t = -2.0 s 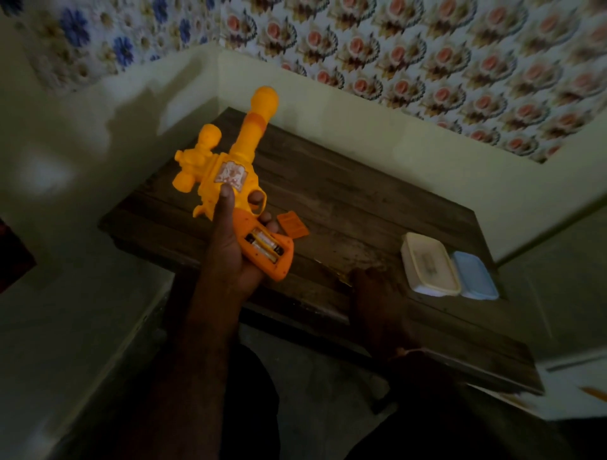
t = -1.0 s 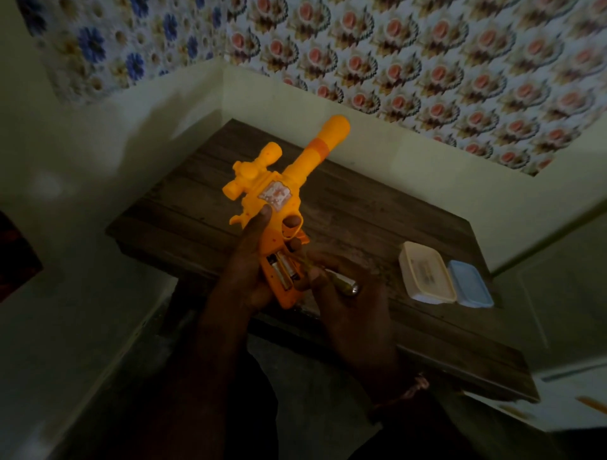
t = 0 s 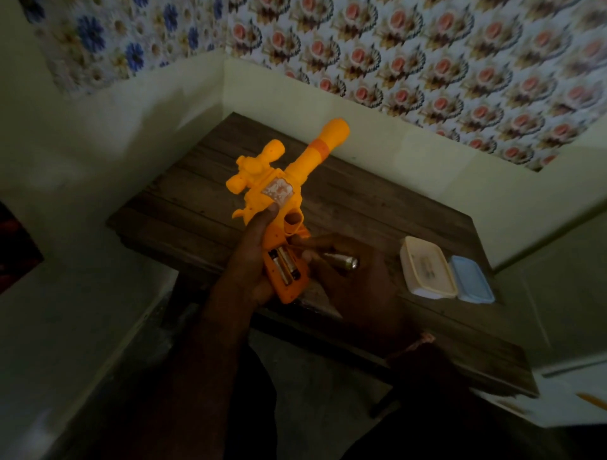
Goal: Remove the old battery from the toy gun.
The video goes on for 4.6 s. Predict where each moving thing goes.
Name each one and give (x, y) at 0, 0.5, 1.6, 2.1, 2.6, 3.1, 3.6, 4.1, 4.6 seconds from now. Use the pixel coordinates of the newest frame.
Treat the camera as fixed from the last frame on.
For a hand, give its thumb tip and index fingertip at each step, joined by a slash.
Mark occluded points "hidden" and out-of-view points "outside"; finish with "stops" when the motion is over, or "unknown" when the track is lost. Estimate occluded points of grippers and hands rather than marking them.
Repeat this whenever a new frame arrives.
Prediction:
orange toy gun: (281, 197) (306, 202) (309, 209) (299, 205) (299, 207) (290, 203) (248, 197) (261, 196) (263, 196)
yellow-handled screwdriver: (326, 256) (338, 208) (335, 207) (337, 254) (301, 279) (314, 269) (358, 268) (347, 263) (362, 257)
AA battery: (289, 263) (302, 269) (303, 271) (301, 264) (314, 263) (325, 263) (335, 262) (331, 253) (391, 264)
AA battery: (280, 267) (289, 277) (294, 281) (291, 272) (288, 271) (287, 270) (264, 255) (271, 257) (272, 259)
left hand: (280, 210)/(304, 221) (296, 216)/(316, 216) (300, 216)/(323, 221) (292, 208)/(319, 226) (289, 211)/(316, 233) (281, 206)/(310, 224) (246, 196)/(271, 214) (255, 200)/(283, 216) (259, 199)/(284, 215)
right hand: (306, 253)/(300, 245) (322, 197)/(319, 219) (321, 186)/(313, 212) (322, 251)/(313, 230) (285, 294)/(291, 247) (281, 286)/(296, 249) (342, 277)/(350, 255) (330, 272)/(337, 253) (343, 252)/(353, 235)

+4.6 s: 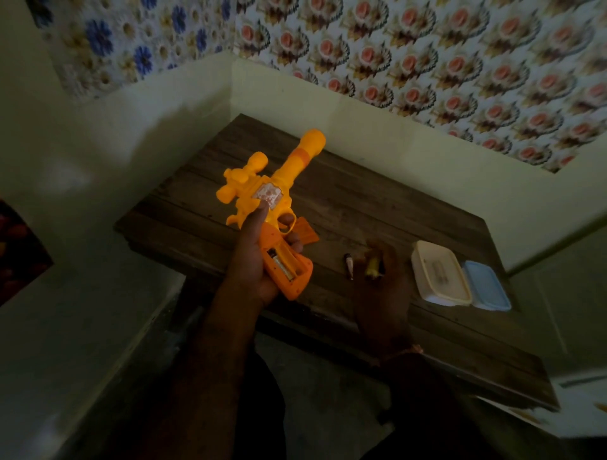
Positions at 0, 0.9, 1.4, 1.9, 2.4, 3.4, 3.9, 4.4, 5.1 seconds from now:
orange toy gun: (271, 200) (286, 201) (292, 201) (304, 205) (318, 210) (291, 206) (281, 205) (283, 206) (301, 205)
yellow-handled screwdriver: (374, 264) (336, 277) (331, 266) (330, 240) (333, 212) (334, 296) (386, 270) (384, 265) (338, 280)
AA battery: (281, 265) (288, 271) (289, 274) (295, 280) (303, 287) (307, 291) (372, 268) (360, 257) (360, 257)
AA battery: hidden hidden hidden hidden hidden hidden (284, 264) (287, 265) (297, 274)
left hand: (268, 204)/(293, 219) (283, 205)/(307, 223) (283, 209)/(312, 227) (296, 215)/(318, 225) (307, 219)/(331, 227) (285, 207)/(312, 228) (275, 208)/(302, 224) (280, 210)/(305, 227) (292, 209)/(320, 231)
right hand: (354, 258)/(364, 240) (309, 265)/(307, 260) (306, 259)/(302, 254) (307, 235)/(301, 247) (318, 207)/(313, 234) (310, 302)/(309, 274) (366, 280)/(375, 257) (367, 275)/(376, 252) (308, 275)/(309, 267)

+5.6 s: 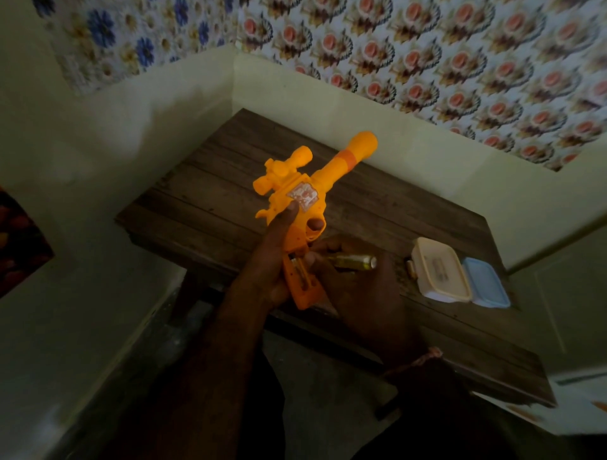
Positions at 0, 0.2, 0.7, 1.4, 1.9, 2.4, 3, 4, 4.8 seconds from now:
yellow-handled screwdriver: (338, 261) (336, 257) (336, 278) (344, 234) (340, 243) (337, 245) (344, 217) (331, 282) (360, 286)
AA battery: (300, 271) (300, 271) (296, 268) (301, 272) (300, 272) (300, 273) (307, 279) hidden (341, 268)
left hand: (298, 206)/(323, 227) (299, 205)/(324, 228) (290, 203)/(320, 224) (304, 208)/(329, 225) (299, 208)/(324, 229) (298, 209)/(324, 228) (310, 213)/(333, 219) (300, 210)/(324, 232) (292, 204)/(313, 225)
right hand: (309, 255)/(309, 256) (309, 253)/(305, 250) (311, 267)/(308, 248) (321, 229)/(318, 251) (312, 239)/(309, 240) (311, 244)/(308, 240) (327, 210)/(317, 231) (305, 268)/(292, 253) (345, 257)/(338, 248)

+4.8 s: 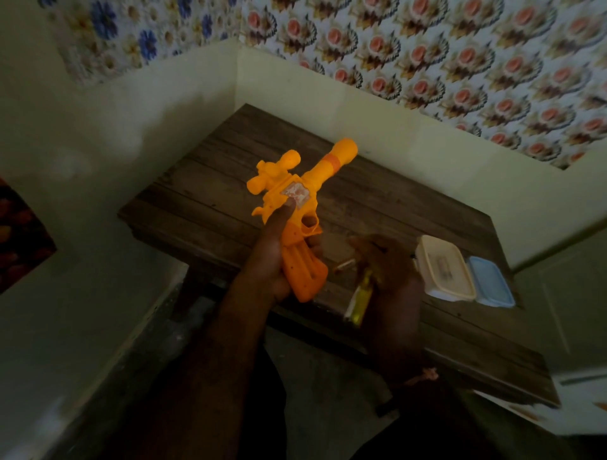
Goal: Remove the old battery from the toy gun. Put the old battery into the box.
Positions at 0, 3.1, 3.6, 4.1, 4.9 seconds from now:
orange toy gun: (299, 200) hidden (236, 198) stops
yellow-handled screwdriver: (364, 284) hidden (363, 248) (354, 241) (368, 237)
AA battery: (344, 266) (410, 264) stops

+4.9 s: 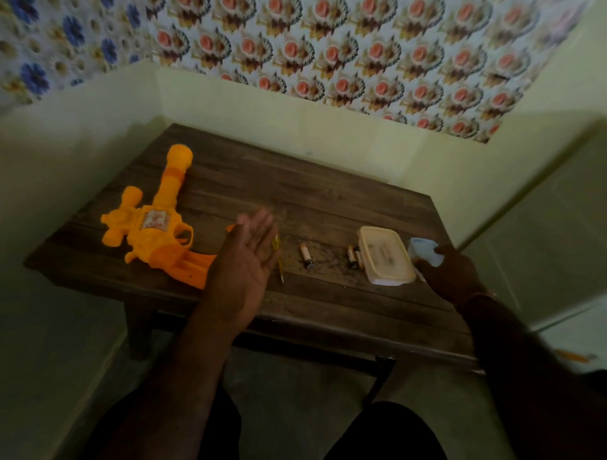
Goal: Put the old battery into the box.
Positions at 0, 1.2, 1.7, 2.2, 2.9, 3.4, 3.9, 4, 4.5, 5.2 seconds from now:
small translucent plastic box: (427, 258) (278, 260) (277, 256) (266, 244) (255, 257) (267, 262) (270, 263) (269, 264) (269, 269) (265, 266)
blue plastic lid: (428, 252) (281, 255) (280, 252) hidden hidden hidden hidden hidden (277, 263) (279, 254)
left hand: (246, 219)/(269, 208) (254, 244)/(290, 251) (252, 244)/(267, 243) (247, 225)/(276, 246) (242, 231)/(281, 250) (248, 230)/(282, 251) (252, 227)/(280, 253) (252, 227)/(278, 252) (249, 226)/(270, 251) (242, 226)/(271, 244)
right hand: (414, 262)/(436, 252) (254, 245)/(283, 244) (263, 237)/(270, 250) (256, 229)/(263, 245) (264, 225)/(268, 247) (283, 230)/(279, 248) (292, 233)/(278, 244) (292, 232)/(277, 243) (291, 232)/(278, 245) (295, 227)/(279, 239)

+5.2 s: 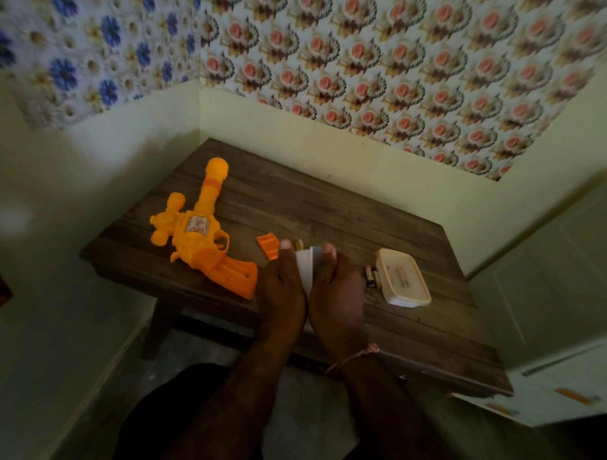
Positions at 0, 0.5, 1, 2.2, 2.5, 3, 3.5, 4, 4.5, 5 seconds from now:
AA battery: hidden hidden (330, 268) (330, 268) (330, 268) (330, 268) (335, 253) (317, 271) (296, 292) (298, 293)
small translucent plastic box: (304, 275) (296, 272) (296, 271) (310, 289) (309, 292) (301, 285) (306, 286) (300, 281) (310, 284) (313, 286)
blue plastic lid: (318, 266) (329, 268) (336, 269) hidden hidden (327, 297) hidden hidden hidden hidden
left hand: (284, 238)/(305, 256) (274, 227)/(300, 250) (266, 229)/(294, 243) (310, 261)/(314, 260) (302, 257)/(319, 270) (287, 251)/(300, 257) (290, 252)/(301, 259) (293, 261)/(306, 265) (294, 252)/(304, 258) (295, 254)/(305, 262)
right hand: (332, 243)/(314, 253) (360, 249)/(331, 259) (362, 248)/(342, 255) (322, 265)/(317, 265) (339, 255)/(318, 275) (340, 269)/(347, 264) (334, 258)/(336, 258) (293, 272)/(299, 276) (346, 275)/(351, 273) (346, 275)/(351, 268)

